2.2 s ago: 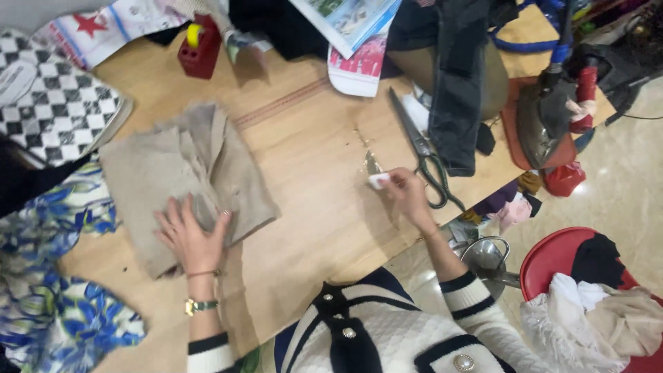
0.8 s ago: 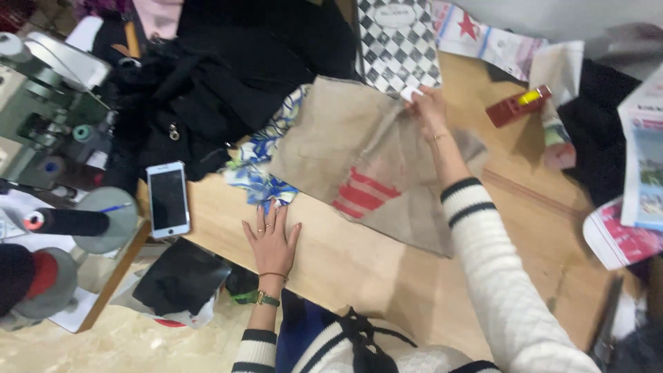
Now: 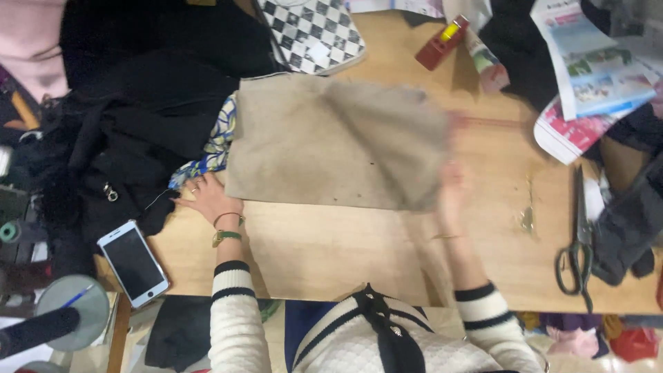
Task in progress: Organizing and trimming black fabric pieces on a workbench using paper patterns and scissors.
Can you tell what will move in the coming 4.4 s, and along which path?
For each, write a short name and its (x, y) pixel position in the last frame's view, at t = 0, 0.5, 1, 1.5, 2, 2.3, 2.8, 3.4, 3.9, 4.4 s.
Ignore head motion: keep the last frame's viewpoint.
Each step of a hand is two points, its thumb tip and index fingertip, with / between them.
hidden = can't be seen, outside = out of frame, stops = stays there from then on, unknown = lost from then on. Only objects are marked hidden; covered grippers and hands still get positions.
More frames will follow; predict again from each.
beige pressing cloth: (337, 143) (394, 155) (407, 178) (421, 190) (416, 184) (419, 182) (429, 178) stops
newspaper sheet with blue pictures: (590, 62) (590, 62) (590, 62) (590, 62) (590, 62) (590, 62) (590, 62) (592, 66) (607, 68) hidden
left hand: (218, 180)/(212, 178) (216, 194)/(217, 197) (243, 215)/(237, 220) (399, 207)/(397, 185) (299, 174)/(280, 153) (313, 171)/(290, 153) (307, 152)/(286, 132) (308, 149)/(284, 129) (306, 151)/(284, 130) (310, 149)/(290, 129)
right hand: (448, 174)/(448, 169) (545, 224)/(568, 229) (550, 234)/(573, 222) (392, 206)/(396, 182) (519, 164)/(531, 146) (521, 166)/(535, 150) (537, 174)/(548, 166) (630, 91)/(647, 97) outside unknown

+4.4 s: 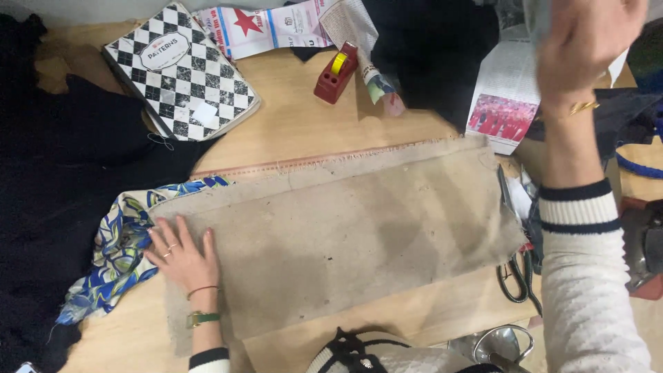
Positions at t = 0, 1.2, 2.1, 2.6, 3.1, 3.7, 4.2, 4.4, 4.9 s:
newspaper pattern with red logo: hidden (248, 130) (254, 135) (230, 183) stops
large black garment piece: (425, 57) (431, 39) (473, 61) (521, 88) (372, 223) (303, 257) (301, 254) (295, 264) outside
left hand: (212, 231)/(183, 216) (214, 62)/(218, 59) (245, 110)/(242, 100) (308, 164)/(309, 153) (292, 288)/(281, 275) (177, 316)/(145, 309) (281, 336)/(279, 330) (250, 357)/(257, 346) outside

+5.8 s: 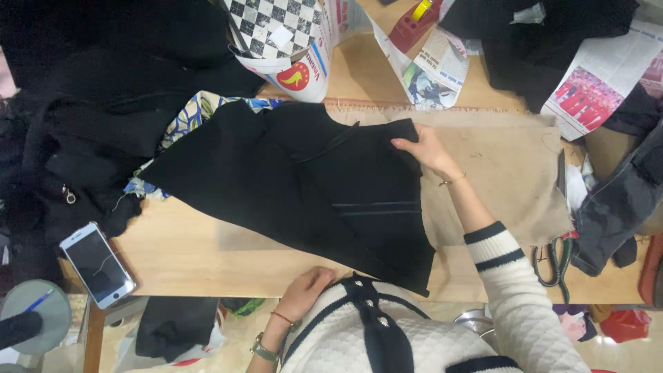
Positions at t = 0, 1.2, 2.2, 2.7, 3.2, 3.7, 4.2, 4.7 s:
large black garment piece: (311, 181) (365, 53) (332, 136) (327, 126) stops
left hand: (331, 269)/(336, 277) (236, 10)/outside (296, 149)/(283, 159) (284, 117)/(275, 120) (310, 199)/(309, 185) (322, 299)/(323, 298) (325, 329)/(328, 330) (320, 334)/(316, 337)
right hand: (392, 139)/(390, 133) (559, 15)/outside (397, 126)/(414, 111) (401, 102)/(407, 101) (402, 160)/(401, 148) (409, 305)/(402, 299) (406, 333)/(395, 327) (409, 343)/(403, 349)

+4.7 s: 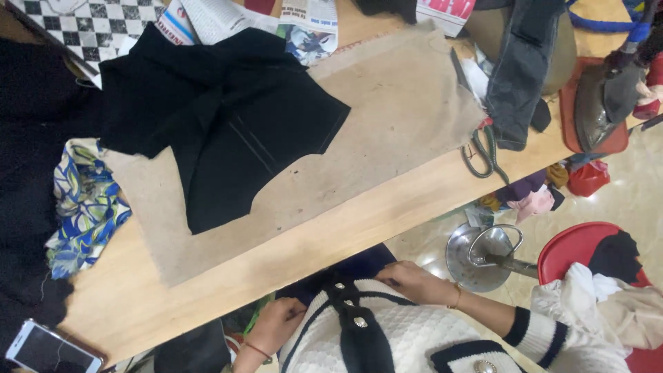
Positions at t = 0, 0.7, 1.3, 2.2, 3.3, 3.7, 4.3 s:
left hand: (306, 314)/(304, 318) (296, 294)/(305, 297) (292, 289)/(293, 289) (363, 208)/(365, 206) (301, 189)/(293, 175) (295, 183)/(292, 178) (284, 183)/(283, 182)
right hand: (385, 282)/(382, 290) (396, 268)/(388, 265) (431, 225)/(427, 219) (543, 26)/(544, 22) (326, 158)/(319, 157) (322, 160)/(317, 160) (315, 162)/(308, 161)

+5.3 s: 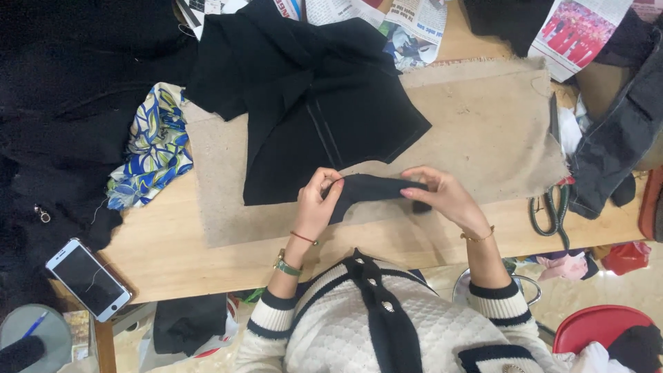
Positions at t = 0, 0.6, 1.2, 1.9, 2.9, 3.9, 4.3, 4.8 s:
curved black facing strip: (373, 189) (369, 182) (344, 152) (337, 153) stops
left hand: (339, 183)/(338, 181) (333, 205)/(320, 186) (282, 165)/(273, 147) (290, 183)/(279, 169) (295, 191)/(280, 173) (286, 194)/(276, 176) (287, 194)/(275, 176) (277, 191)/(279, 183)
right hand: (400, 193)/(396, 173) (424, 180)/(423, 178) (410, 134)/(420, 120) (387, 140)/(391, 129) (393, 143)/(396, 130) (394, 145)/(396, 131) (395, 145)/(397, 131) (402, 140)/(404, 133)

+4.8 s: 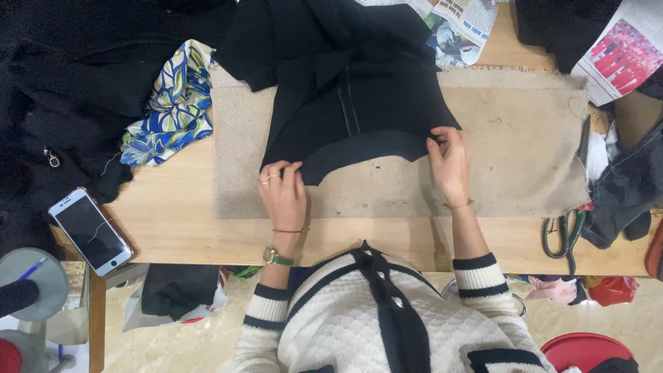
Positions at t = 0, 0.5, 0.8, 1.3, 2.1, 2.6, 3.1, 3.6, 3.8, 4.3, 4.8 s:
left hand: (296, 174)/(300, 165) (298, 198)/(305, 189) (305, 200)/(312, 192) (271, 195)/(280, 184) (303, 198)/(314, 184) (305, 197)/(315, 185) (305, 198)/(315, 185) (304, 198)/(315, 186) (305, 197)/(315, 185) (281, 201)/(290, 186) (315, 210)/(324, 202)
right hand: (431, 141)/(433, 134) (439, 159)/(434, 149) (451, 157)/(450, 144) (435, 148)/(443, 135) (417, 141)/(416, 124) (433, 141)/(431, 125) (432, 146)/(430, 127) (432, 152)/(430, 131) (432, 152)/(430, 132) (452, 136)/(448, 122) (442, 169)/(436, 157)

